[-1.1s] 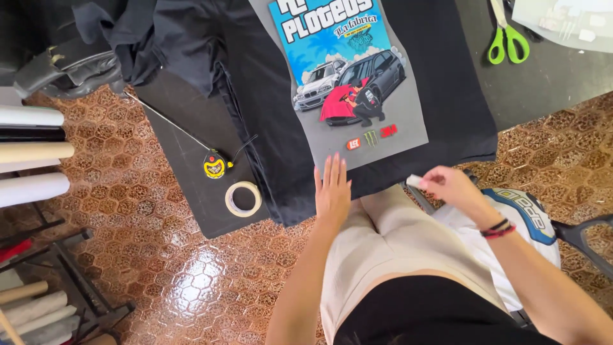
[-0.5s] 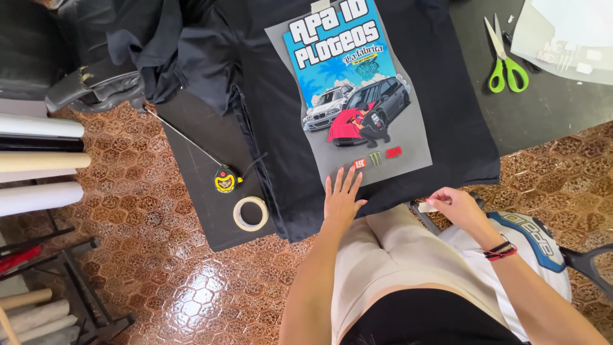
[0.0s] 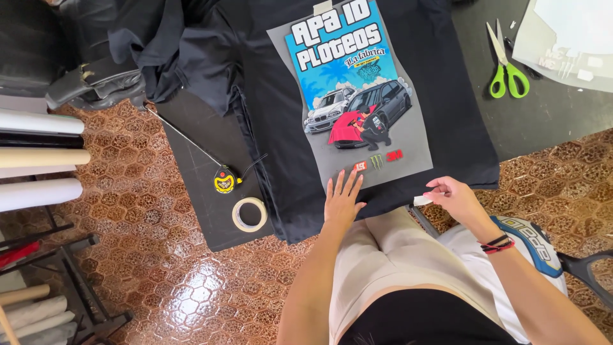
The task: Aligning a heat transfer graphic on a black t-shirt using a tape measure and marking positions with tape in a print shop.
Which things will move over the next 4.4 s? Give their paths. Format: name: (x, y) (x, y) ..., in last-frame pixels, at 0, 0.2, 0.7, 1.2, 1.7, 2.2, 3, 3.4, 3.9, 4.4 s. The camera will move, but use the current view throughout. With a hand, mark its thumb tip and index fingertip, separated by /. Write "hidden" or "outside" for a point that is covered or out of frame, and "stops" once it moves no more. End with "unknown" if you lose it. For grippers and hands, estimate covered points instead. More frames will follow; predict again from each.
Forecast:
yellow and black tape measure: (225, 180) (225, 180) (225, 180) (225, 180) (225, 180) (225, 180) (225, 180) (225, 180) (222, 179) (379, 113)
strip of masking tape: (422, 199) (422, 196) (420, 189) (377, 185) (376, 184) (380, 183) stops
left hand: (364, 204)/(361, 176) (364, 204)/(362, 176) (367, 200)/(362, 178) (361, 209)/(361, 187) (359, 208)/(361, 186) (365, 214)/(368, 190) (342, 199)/(340, 185) (254, 213)/(243, 209) (239, 180)/(213, 186) (394, 136)/(379, 120)
right hand: (429, 196)/(430, 185) (429, 196)/(429, 185) (426, 186)/(426, 179) (379, 184)/(386, 176) (375, 185)/(388, 177) (388, 181)/(412, 161) (367, 197)/(366, 179) (373, 205)/(371, 186) (424, 172)/(419, 154) (378, 107)/(367, 103)

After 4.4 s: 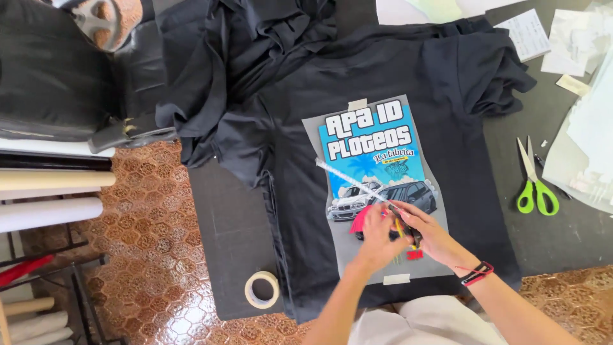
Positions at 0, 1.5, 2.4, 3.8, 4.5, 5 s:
yellow and black tape measure: (402, 230) (377, 177) (378, 172) (375, 162) (316, 227) (251, 269)
left hand: (414, 242)/(400, 218) (320, 69)/(325, 52) (360, 102)/(361, 103) (351, 99)/(356, 99) (300, 203)/(318, 209) (230, 243)/(232, 252)
right hand: (401, 214)/(390, 205) (374, 179)/(367, 180) (374, 178)/(374, 168) (367, 169)/(372, 160) (344, 233)/(338, 206) (444, 280)/(442, 259)

